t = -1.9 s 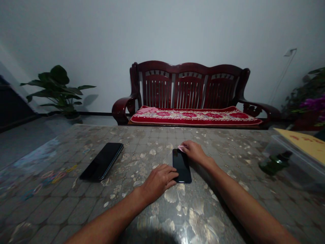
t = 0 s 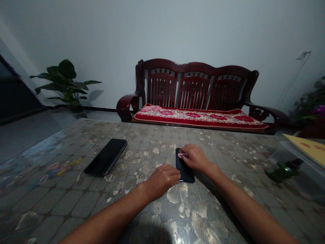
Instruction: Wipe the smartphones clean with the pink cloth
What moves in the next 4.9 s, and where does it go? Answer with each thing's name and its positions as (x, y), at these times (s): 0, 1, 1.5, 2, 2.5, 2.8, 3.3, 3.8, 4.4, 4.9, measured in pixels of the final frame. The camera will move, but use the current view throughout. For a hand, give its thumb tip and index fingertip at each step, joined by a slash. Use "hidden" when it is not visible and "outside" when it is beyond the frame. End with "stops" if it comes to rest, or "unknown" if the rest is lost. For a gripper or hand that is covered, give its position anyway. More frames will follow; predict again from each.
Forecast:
small pink cloth: (181, 155) (180, 154) (186, 153) (187, 150) (186, 150) (188, 162) (184, 157) (180, 150) stops
right hand: (182, 156)/(181, 156) (180, 155)/(179, 155) (186, 153)/(186, 153) (187, 150)/(187, 151) (187, 151)/(187, 152) (190, 163)/(189, 163) (186, 158)/(185, 158) (182, 151)/(181, 151) (180, 151)/(179, 151) (180, 149)/(180, 149)

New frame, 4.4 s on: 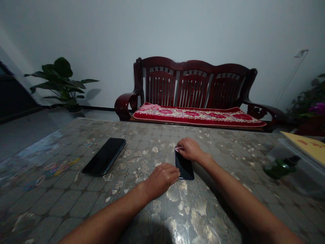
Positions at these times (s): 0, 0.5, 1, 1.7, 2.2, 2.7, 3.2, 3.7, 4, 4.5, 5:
small pink cloth: (178, 148) (180, 148) (181, 151) (186, 152) (184, 152) (181, 158) (179, 159) (183, 158) (186, 154) (187, 162) (188, 163)
left hand: (179, 178)/(179, 178) (179, 177)/(179, 177) (179, 177)/(180, 177) (179, 178)/(179, 177) (179, 177)/(180, 177) (179, 177)/(180, 177) (178, 177)/(179, 178) (179, 177)/(180, 177) (178, 177)/(180, 175) (168, 166)/(181, 149) (171, 161)/(187, 152)
right hand: (180, 150)/(179, 149) (180, 147)/(179, 147) (182, 152)/(181, 152) (188, 152)/(186, 153) (185, 153)/(185, 153) (182, 158)/(182, 158) (179, 159)/(179, 159) (184, 159)/(183, 159) (186, 156)/(185, 155) (188, 162)/(187, 163) (189, 164)/(187, 164)

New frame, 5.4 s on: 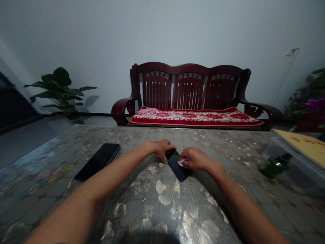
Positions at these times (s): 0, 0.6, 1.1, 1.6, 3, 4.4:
dark blue smartphone: (178, 165) (175, 161) (174, 161) (173, 159) stops
small pink cloth: (181, 163) (186, 155) (181, 157) (184, 155) (179, 154) (178, 157)
left hand: (164, 166)/(175, 151) (167, 171)/(166, 158) (164, 171)/(167, 158) (162, 167)/(166, 154) stops
right hand: (182, 163)/(181, 163) (186, 154)/(187, 154) (183, 157)/(182, 157) (185, 155)/(185, 155) (180, 154)/(181, 155) (179, 157)/(179, 158)

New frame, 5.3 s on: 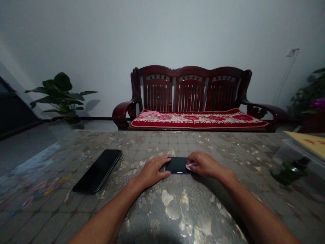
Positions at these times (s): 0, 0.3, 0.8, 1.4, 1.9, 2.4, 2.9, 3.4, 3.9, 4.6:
small pink cloth: (189, 165) (196, 158) (195, 159) (193, 168) (190, 169) (188, 168) (175, 168) (181, 164) (180, 162) (181, 161)
right hand: (191, 167)/(189, 167) (197, 159)/(196, 159) (195, 160)/(195, 159) (195, 168)/(193, 169) (192, 169)/(191, 170) (190, 168)/(188, 168) (176, 168)/(175, 168) (183, 164)/(184, 164) stops

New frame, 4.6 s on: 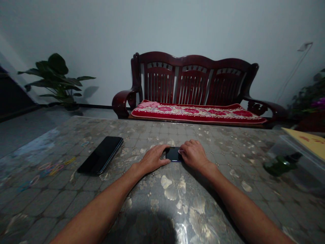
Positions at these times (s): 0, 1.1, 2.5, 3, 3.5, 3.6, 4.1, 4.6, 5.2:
dark blue smartphone: (178, 154) (179, 155) (182, 159) (184, 160) (184, 159) (184, 159) (184, 159) (184, 159) (180, 154)
small pink cloth: (180, 151) (186, 149) (187, 148) (187, 148) (187, 148) (188, 151) (188, 150) (184, 152) (188, 145)
left hand: (168, 161)/(170, 148) (169, 163)/(169, 153) (176, 175)/(174, 165) (179, 176)/(179, 170) (178, 175)/(179, 171) (178, 174)/(179, 171) (178, 176)/(179, 172) (179, 174)/(179, 172) (170, 164)/(175, 161)
right hand: (181, 151)/(182, 152) (187, 150)/(187, 150) (188, 148)/(188, 149) (189, 148)/(188, 149) (189, 149)/(188, 149) (190, 152)/(188, 152) (188, 151)/(188, 151) (186, 152)/(185, 152) (187, 144)/(188, 147)

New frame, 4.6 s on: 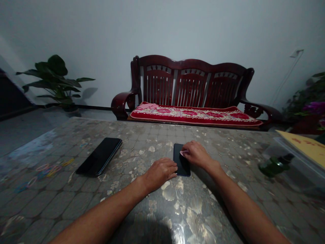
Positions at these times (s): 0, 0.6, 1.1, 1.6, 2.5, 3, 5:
dark blue smartphone: (182, 160) (178, 155) (179, 154) (179, 153) (178, 146) (175, 148) (173, 150)
small pink cloth: (182, 153) (186, 146) (186, 145) (186, 144) (189, 137) stops
left hand: (177, 175)/(177, 173) (168, 165)/(173, 162) (184, 170)/(177, 157) (178, 166)/(177, 158) (169, 155)/(171, 150) (169, 156)/(170, 153) (162, 153)/(166, 153)
right hand: (184, 153)/(183, 154) (185, 145)/(185, 148) (185, 144)/(185, 146) (186, 144)/(185, 146) (190, 137)/(189, 139) (187, 140)/(185, 141) (188, 139)/(187, 142)

